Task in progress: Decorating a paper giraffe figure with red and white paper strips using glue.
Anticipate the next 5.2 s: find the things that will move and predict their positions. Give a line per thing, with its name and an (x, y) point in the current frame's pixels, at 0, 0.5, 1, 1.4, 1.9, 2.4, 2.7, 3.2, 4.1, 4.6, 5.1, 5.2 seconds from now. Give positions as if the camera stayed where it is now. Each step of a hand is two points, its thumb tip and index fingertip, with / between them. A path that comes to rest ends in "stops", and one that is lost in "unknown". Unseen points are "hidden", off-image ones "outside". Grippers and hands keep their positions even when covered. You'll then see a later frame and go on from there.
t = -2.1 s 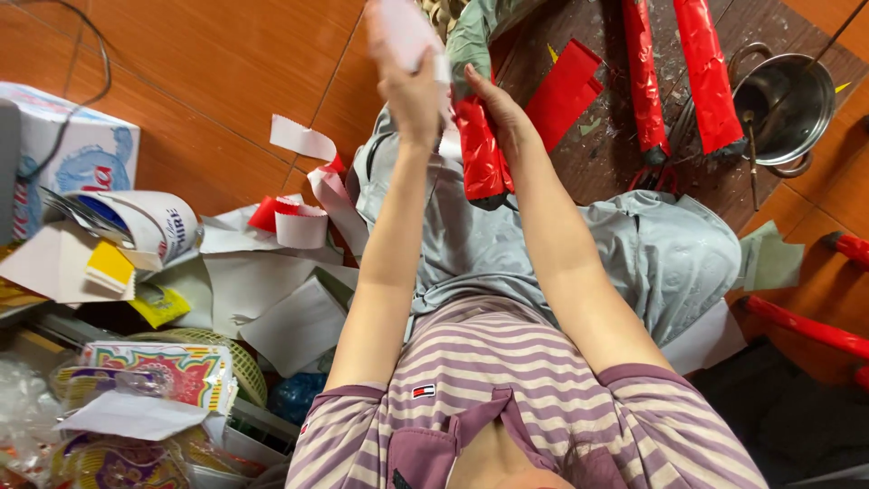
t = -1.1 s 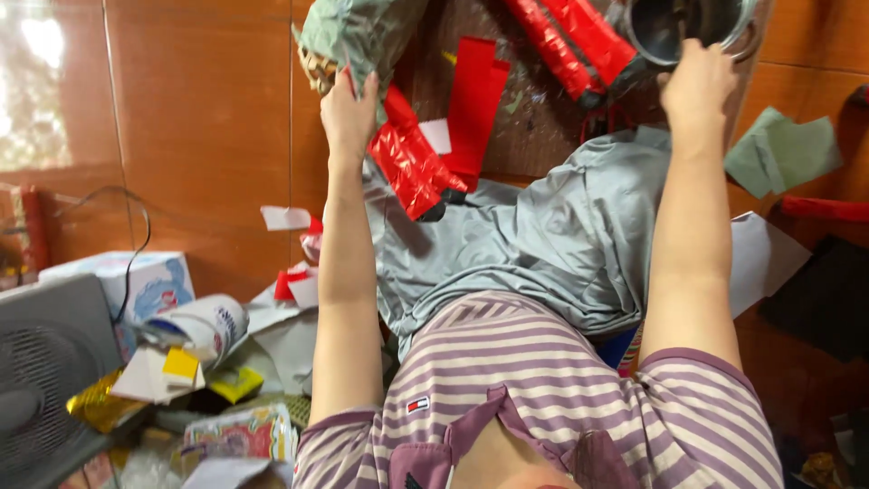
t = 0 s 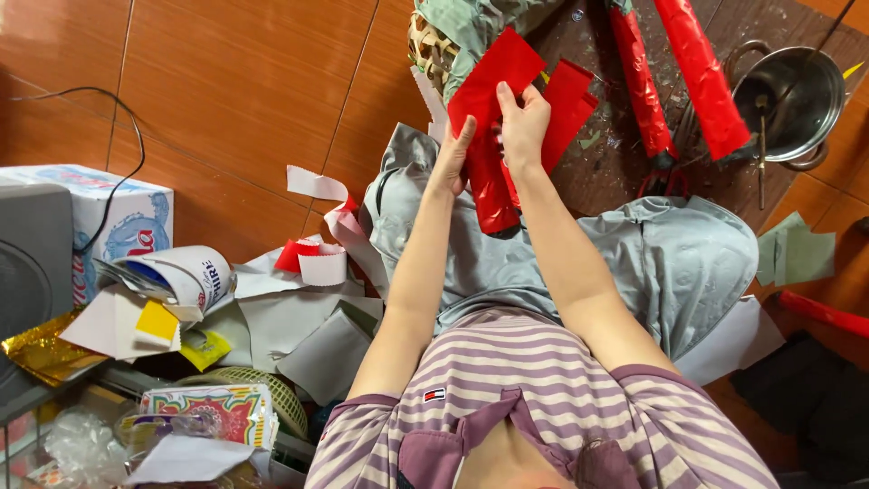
woven giraffe figure with red legs: (502, 20) (519, 23) (528, 27) (528, 28) (526, 24) (521, 21) (519, 23) (507, 13) (176, 146) (203, 143) (321, 217) (288, 194)
short red paper strip with white back: (494, 84) (477, 98) (469, 108) (465, 111) (465, 112) (464, 109) (462, 116) (466, 99) hidden hidden hidden hidden
left hand: (468, 116)/(459, 104) (490, 123)/(461, 111) (487, 124)/(464, 111) (480, 130)/(466, 113) (481, 128)/(463, 111) (482, 125)/(462, 111) (480, 127)/(462, 111) (451, 113)/(435, 108) (314, 228)/(226, 167) (289, 221)/(242, 187) (249, 247)/(247, 216) (261, 242)/(262, 227)
right hand: (503, 83)/(497, 90) (487, 91)/(483, 91) (483, 91)/(507, 57) (454, 103)/(504, 53) (461, 98)/(502, 47) (481, 81)/(492, 58) (478, 72)/(491, 57) (501, 95)/(483, 98) (397, 244)/(382, 149) (346, 198)/(346, 136) (379, 187)/(379, 148) (397, 186)/(399, 150)

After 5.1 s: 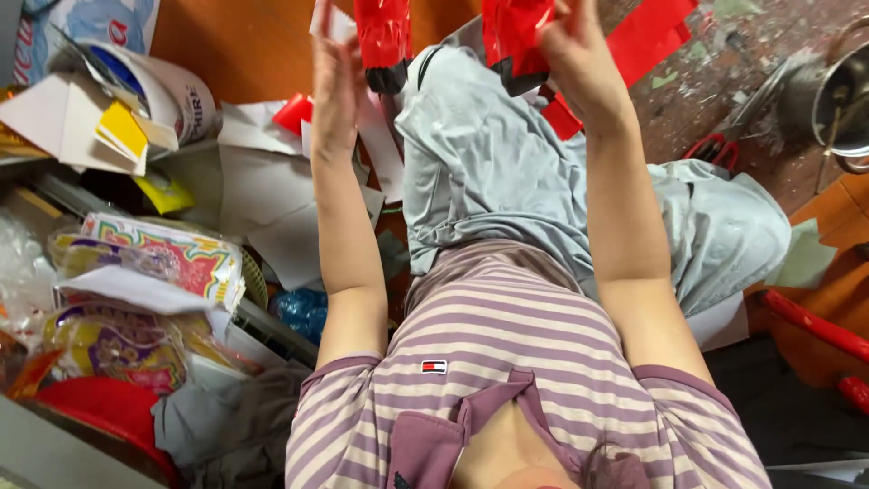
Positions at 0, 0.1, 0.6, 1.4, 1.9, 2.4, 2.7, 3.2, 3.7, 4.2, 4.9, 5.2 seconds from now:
woven giraffe figure with red legs: (516, 20) outside stops
long red paper strip with white back: (295, 115) (295, 115) (295, 115) (319, 93) (294, 82) (458, 144) (545, 154) (596, 130) (604, 127) (649, 76) (618, 108) (609, 111)
left hand: (331, 43)/outside (322, 50)/(320, 32) (338, 92)/(332, 87) (305, 120)/(296, 112) (257, 92)/(257, 93) (421, 173)/(426, 149) (476, 196)/(483, 180) (539, 144)/(535, 144) (594, 109)/(591, 106) (738, 4)/(733, 3) (683, 95)/(754, 57) (635, 105)/(648, 95)
right hand: (546, 24)/outside (565, 34)/outside (546, 113)/(535, 106) (521, 114)/(510, 105) (526, 121)/(513, 113) (452, 161)/(441, 137) (584, 149)/(587, 129) (735, 117)/(734, 101) (742, 137)/(732, 123) (643, 113)/(634, 118) (696, 87)/(686, 81) (657, 98)/(657, 98)

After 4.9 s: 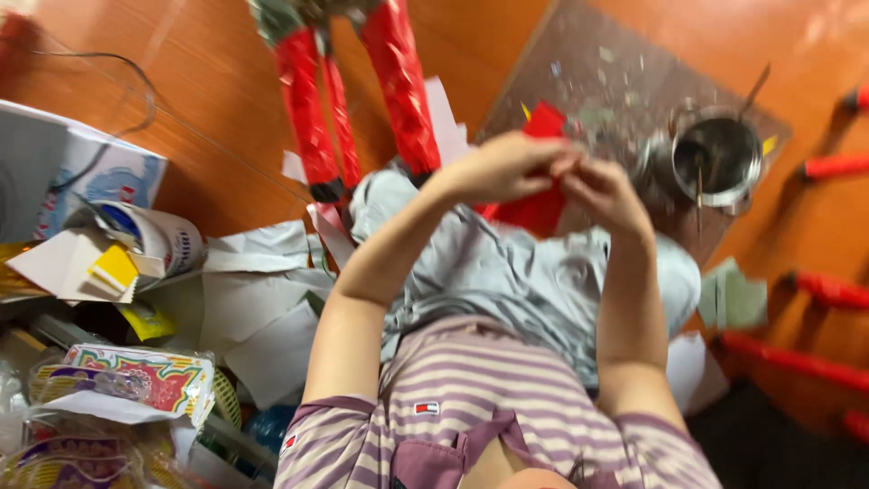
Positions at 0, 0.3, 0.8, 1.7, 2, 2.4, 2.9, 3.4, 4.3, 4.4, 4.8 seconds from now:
long red paper strip with white back: (532, 204) (523, 213) (525, 206) (549, 217) (519, 210) (556, 208) (530, 216) (529, 219) (581, 201) (551, 190) (527, 154)
long red paper strip with white back: hidden hidden hidden hidden hidden hidden (558, 137) (536, 133) (567, 107) stops
thin wooden glue brush: (699, 197) (699, 197) (699, 197) (699, 197) (699, 197) (699, 197) (699, 197) (699, 197) (699, 197) (740, 188) (740, 194)
left hand: (550, 183)/(581, 154) (529, 196)/(537, 189) (530, 208)/(535, 187) (527, 173)/(532, 161) (521, 167)/(525, 159) (528, 207)/(549, 206) (507, 180)/(524, 183) (500, 213)/(504, 205) (516, 219)/(517, 212) (513, 209)/(514, 203) (513, 200)/(511, 190)
right hand: (566, 179)/(559, 176) (542, 189)/(544, 190) (549, 176)/(548, 191) (594, 185)/(585, 192) (564, 201)/(552, 210) (580, 190)/(532, 201) (591, 148)/(589, 145) (554, 195)/(559, 201) (681, 186)/(683, 172) (694, 218)/(706, 198) (722, 221)/(722, 219)

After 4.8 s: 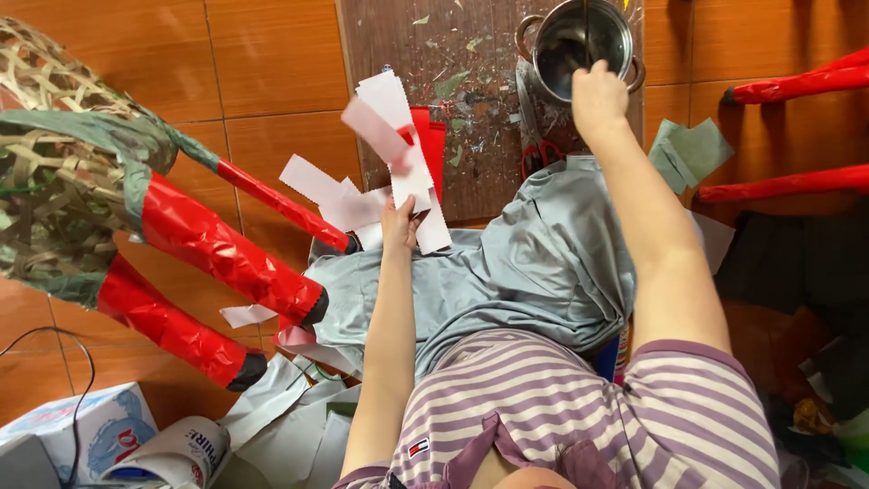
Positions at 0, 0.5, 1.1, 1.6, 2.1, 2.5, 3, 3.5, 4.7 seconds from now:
long red paper strip with white back: (394, 149) (402, 157) (396, 151) (412, 170) (398, 167) (430, 190) (435, 187) (444, 158) (122, 198)
thin wooden glue brush: (587, 48) (530, 97) (367, 104) (417, 226) (442, 225) (393, 154) (426, 162) (480, 175) (480, 175)
left hand: (412, 196)/(406, 186) (425, 212)/(421, 200) (428, 223)/(426, 213) (414, 204)/(424, 198) (402, 196)/(419, 188) (436, 234)/(449, 229) (445, 235)/(457, 227) (444, 168)/(437, 155) (159, 268)/(155, 263)
right hand: (591, 82)/(591, 79) (559, 130)/(550, 136) (421, 132)/(407, 117) (480, 246)/(466, 235) (504, 254)/(490, 241) (446, 178)/(434, 164) (499, 104)/(492, 93) (500, 120)/(476, 135) (47, 175)/(53, 184)

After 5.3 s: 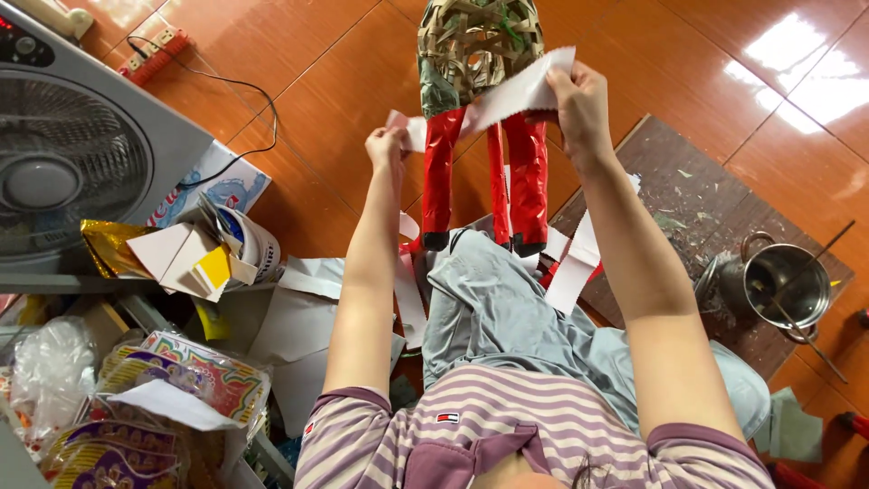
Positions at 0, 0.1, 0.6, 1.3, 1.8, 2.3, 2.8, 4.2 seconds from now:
woven giraffe figure with red legs: (479, 75) (479, 75) (479, 75) (479, 75) (492, 49) (498, 43) (506, 55) (510, 63)
long red paper strip with white back: (492, 106) (493, 102) (496, 94) (500, 93) (481, 70) (460, 65) (456, 58) (468, 80)
left hand: (403, 128)/(399, 128) (396, 119)/(392, 120) (424, 72)/(414, 84) (477, 95)/(483, 81) (474, 104)/(484, 90) (441, 51)/(437, 53) (439, 42)/(442, 55) (454, 60)/(449, 41)
right hand: (554, 69)/(540, 75) (557, 60)/(541, 68) (537, 59)/(526, 64) (535, 70)/(529, 88) (498, 43)/(500, 64) (495, 47)/(491, 58) (478, 58)/(492, 44) (476, 53)/(499, 49)

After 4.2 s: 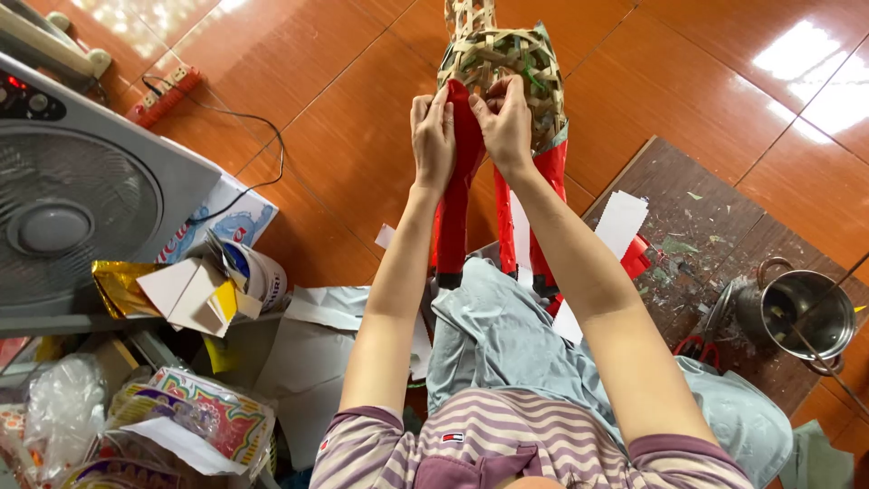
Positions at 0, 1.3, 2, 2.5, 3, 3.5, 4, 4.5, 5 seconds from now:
woven giraffe figure with red legs: (502, 102) (509, 131) stops
long red paper strip with white back: (462, 120) (465, 141) stops
long red paper strip with white back: (568, 322) (568, 322) (625, 300) (627, 307) (597, 298) (580, 301) (610, 276) (605, 307) (629, 303)
thin wooden glue brush: (823, 361) hidden (824, 339) (802, 335) (630, 275) (593, 303) (598, 343) (640, 309) (645, 265)
left hand: (448, 101)/(443, 83) (434, 254)/(438, 254) (572, 327)/(549, 314) (563, 330)/(555, 308) (563, 330)/(559, 316) (549, 337)/(556, 328) (565, 299)/(577, 302) (560, 330)/(575, 338) (568, 345)/(580, 350)
right hand: (469, 95)/(491, 89) (638, 258)/(647, 249) (817, 371)/(831, 360) (793, 373)/(785, 374) (638, 304)/(629, 294) (598, 349)/(598, 327) (604, 401)/(601, 387) (636, 353)/(634, 337) (631, 295)/(628, 282)

